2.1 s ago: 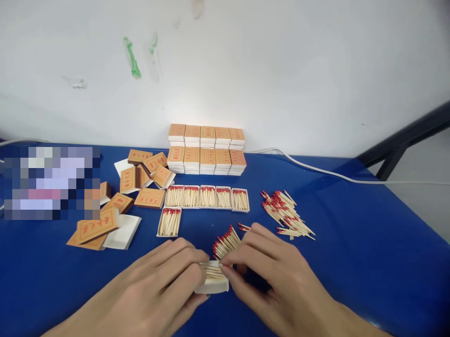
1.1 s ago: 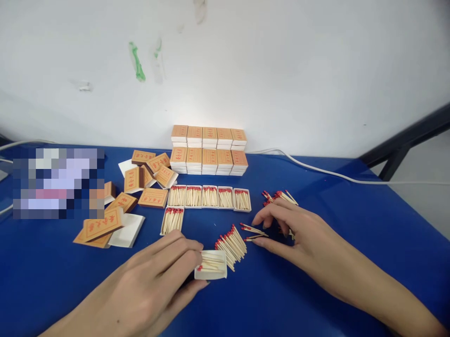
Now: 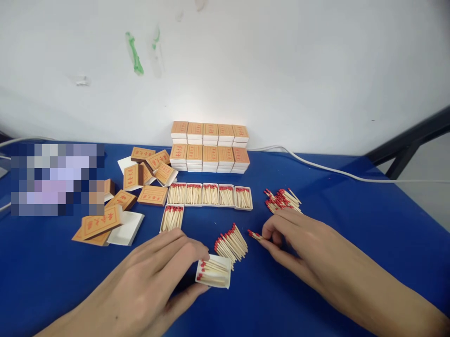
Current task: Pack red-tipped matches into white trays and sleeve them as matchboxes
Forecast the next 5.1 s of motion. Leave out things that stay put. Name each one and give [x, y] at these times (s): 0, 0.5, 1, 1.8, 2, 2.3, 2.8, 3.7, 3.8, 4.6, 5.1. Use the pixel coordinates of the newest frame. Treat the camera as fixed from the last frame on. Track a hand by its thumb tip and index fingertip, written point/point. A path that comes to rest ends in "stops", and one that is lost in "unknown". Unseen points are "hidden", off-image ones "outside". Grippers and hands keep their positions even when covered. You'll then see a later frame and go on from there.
white tray with red-tipped matches: [213, 271] [220, 283] [222, 282] [221, 278] [222, 278] [223, 281] [223, 281] [224, 295] [224, 295] [222, 275] [223, 272]
small bunch of red-tipped matches: [259, 238] [229, 271] [220, 279] [220, 276] [220, 276] hidden hidden hidden hidden hidden hidden
bunch of red-tipped matches: [237, 238] [237, 238] [237, 238] [237, 238] [237, 238] [237, 238] [237, 238] [238, 236] [239, 235] [224, 262] [223, 268]
left hand: [199, 273]/[209, 267] [196, 286]/[212, 267] [201, 285]/[212, 258] [209, 280]/[217, 283] [210, 282]/[210, 291] [210, 282]/[215, 288] [211, 287]/[216, 285] [202, 288]/[213, 295] [203, 290]/[212, 295] [203, 272]/[214, 234] [206, 274]/[216, 260]
right hand: [263, 239]/[269, 249] [233, 272]/[241, 284] [227, 277]/[228, 288] [229, 271]/[226, 285] [225, 278]/[227, 289] [227, 273]/[227, 286] [226, 276]/[229, 289] [240, 237]/[247, 241] [242, 234]/[248, 243] [233, 252]/[236, 262] [232, 265]/[234, 276]

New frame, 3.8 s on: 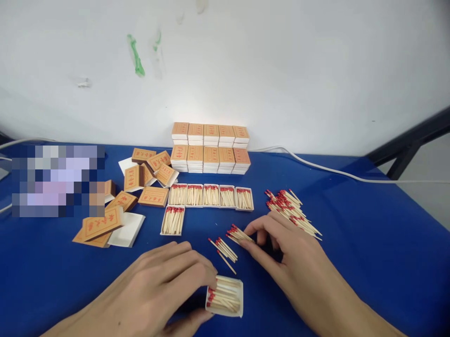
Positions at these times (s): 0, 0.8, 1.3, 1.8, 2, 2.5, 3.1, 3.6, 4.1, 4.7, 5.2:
white tray with red-tipped matches: [225, 297] [222, 277] [224, 274] [225, 276] [227, 282] [227, 282] [232, 302] [228, 293] [222, 273] stops
bunch of red-tipped matches: [240, 236] [225, 263] [223, 270] [225, 272] hidden hidden hidden hidden hidden hidden hidden
bunch of red-tipped matches: [226, 250] [226, 250] [226, 250] [226, 250] [226, 250] [226, 250] [226, 250] [234, 243] [235, 248] [223, 270] [219, 271]
left hand: [203, 292]/[213, 297] [204, 274]/[215, 235] [207, 276]/[217, 262] [206, 280]/[216, 272] [207, 287]/[217, 278] [212, 287]/[220, 284] [215, 302]/[218, 309] [208, 293]/[217, 298] [203, 276]/[212, 277] [206, 283]/[216, 275] [191, 272]/[206, 293]
right hand: [243, 236]/[249, 244] [234, 253]/[237, 264] [233, 266]/[235, 277] [236, 262]/[229, 272] [229, 271]/[226, 271] [231, 273]/[226, 283] [230, 260]/[240, 241] [241, 238]/[246, 250] [242, 244]/[245, 255] [226, 277]/[229, 282] [228, 273]/[226, 279]

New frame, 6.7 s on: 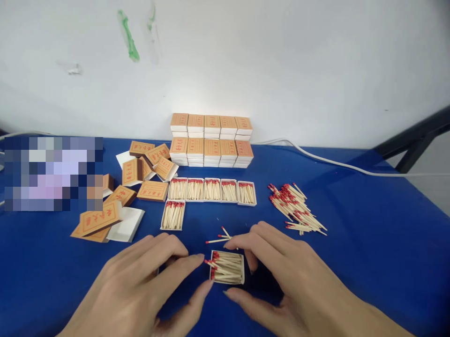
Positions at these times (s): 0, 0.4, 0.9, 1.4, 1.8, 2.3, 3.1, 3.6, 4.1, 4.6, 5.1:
white tray with red-tipped matches: [227, 268] [229, 266] [229, 266] [229, 267] [229, 270] [224, 292] [219, 269] [218, 262] [220, 263] [221, 261] [222, 261]
three red-tipped matches: [223, 238] [223, 238] [223, 238] [223, 238] [225, 237] [221, 238] [220, 257] [220, 257] hidden hidden hidden
left hand: [200, 267]/[206, 266] [206, 272]/[216, 275] [208, 289]/[221, 280] [201, 282]/[221, 265] [207, 282]/[233, 284] [207, 285]/[228, 300] [204, 273]/[205, 265] [204, 268]/[213, 263] [187, 269]/[219, 265] [190, 271]/[219, 271] [193, 265]/[214, 273]
right hand: [233, 283]/[226, 254] [230, 276]/[228, 261] [231, 275]/[229, 264] [233, 268]/[229, 248] [233, 237]/[234, 238] [231, 233]/[227, 236] [230, 253]/[229, 260] [226, 256]/[229, 262] [225, 251]/[232, 257] [235, 237]/[231, 244] [240, 242]/[243, 252]

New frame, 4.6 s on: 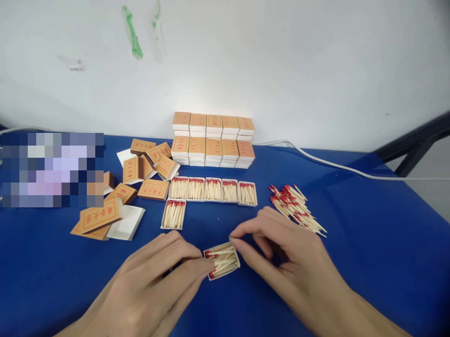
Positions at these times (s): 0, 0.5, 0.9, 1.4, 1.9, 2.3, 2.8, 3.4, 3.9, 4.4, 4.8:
white tray with red-tipped matches: [222, 261] [223, 260] [219, 256] [221, 259] [225, 262] [225, 263] [227, 272] [226, 272] [222, 258] [229, 241] [228, 242]
left hand: [192, 270]/[220, 270] [195, 264]/[215, 272] [209, 273]/[212, 267] [210, 267]/[220, 263] [211, 269]/[222, 264] [209, 270]/[221, 264] [210, 276]/[226, 268] [209, 275]/[224, 268] [204, 267]/[220, 252] [187, 232]/[175, 213] [186, 228]/[166, 211]
right hand: [236, 237]/[233, 244] [241, 242]/[244, 253] [233, 246]/[234, 256] [225, 252]/[222, 252] [228, 255]/[224, 260] [232, 254]/[226, 256] [227, 263]/[224, 267] [232, 255]/[228, 255] [225, 270]/[223, 250] [229, 253]/[237, 240] [228, 265]/[247, 255]

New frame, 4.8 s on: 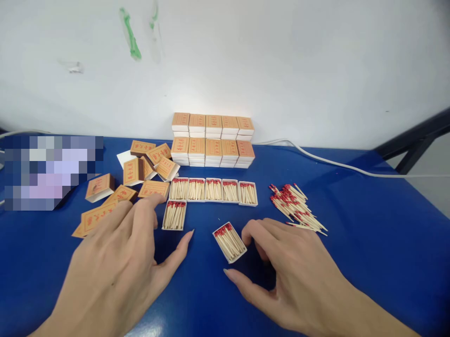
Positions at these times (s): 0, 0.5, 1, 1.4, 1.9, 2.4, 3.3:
white tray with red-tipped matches: [230, 242] [210, 232] [195, 220] [194, 218] stops
empty white tray: [126, 159] [126, 159] [126, 159] [126, 159] [126, 159] [125, 159] [110, 151]
left hand: [188, 229]/[167, 212] [174, 227]/[169, 208] [168, 230]/[171, 208] [169, 231]/[172, 211] [168, 232]/[171, 209] [111, 158]/[115, 151] [117, 154]/[104, 146]
right hand: [230, 265]/[249, 254] [214, 246]/[226, 242] [198, 234]/[212, 231] [197, 230]/[210, 225] [196, 232]/[210, 225] [214, 237]/[227, 231] [223, 238]/[228, 228]

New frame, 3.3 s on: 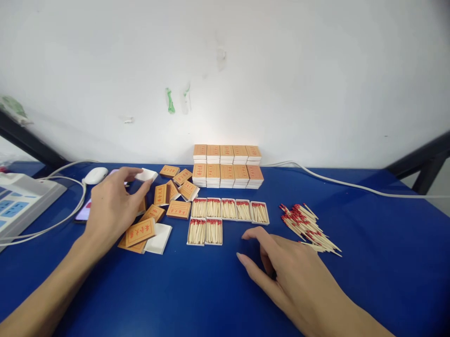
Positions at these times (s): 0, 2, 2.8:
empty white tray: [146, 175] [253, 247] hidden
left hand: [153, 179]/[143, 172] [264, 279]/[286, 320] [283, 201]/[292, 217]
right hand: [241, 252]/[245, 244] [257, 238]/[278, 268] [259, 250]/[273, 272]

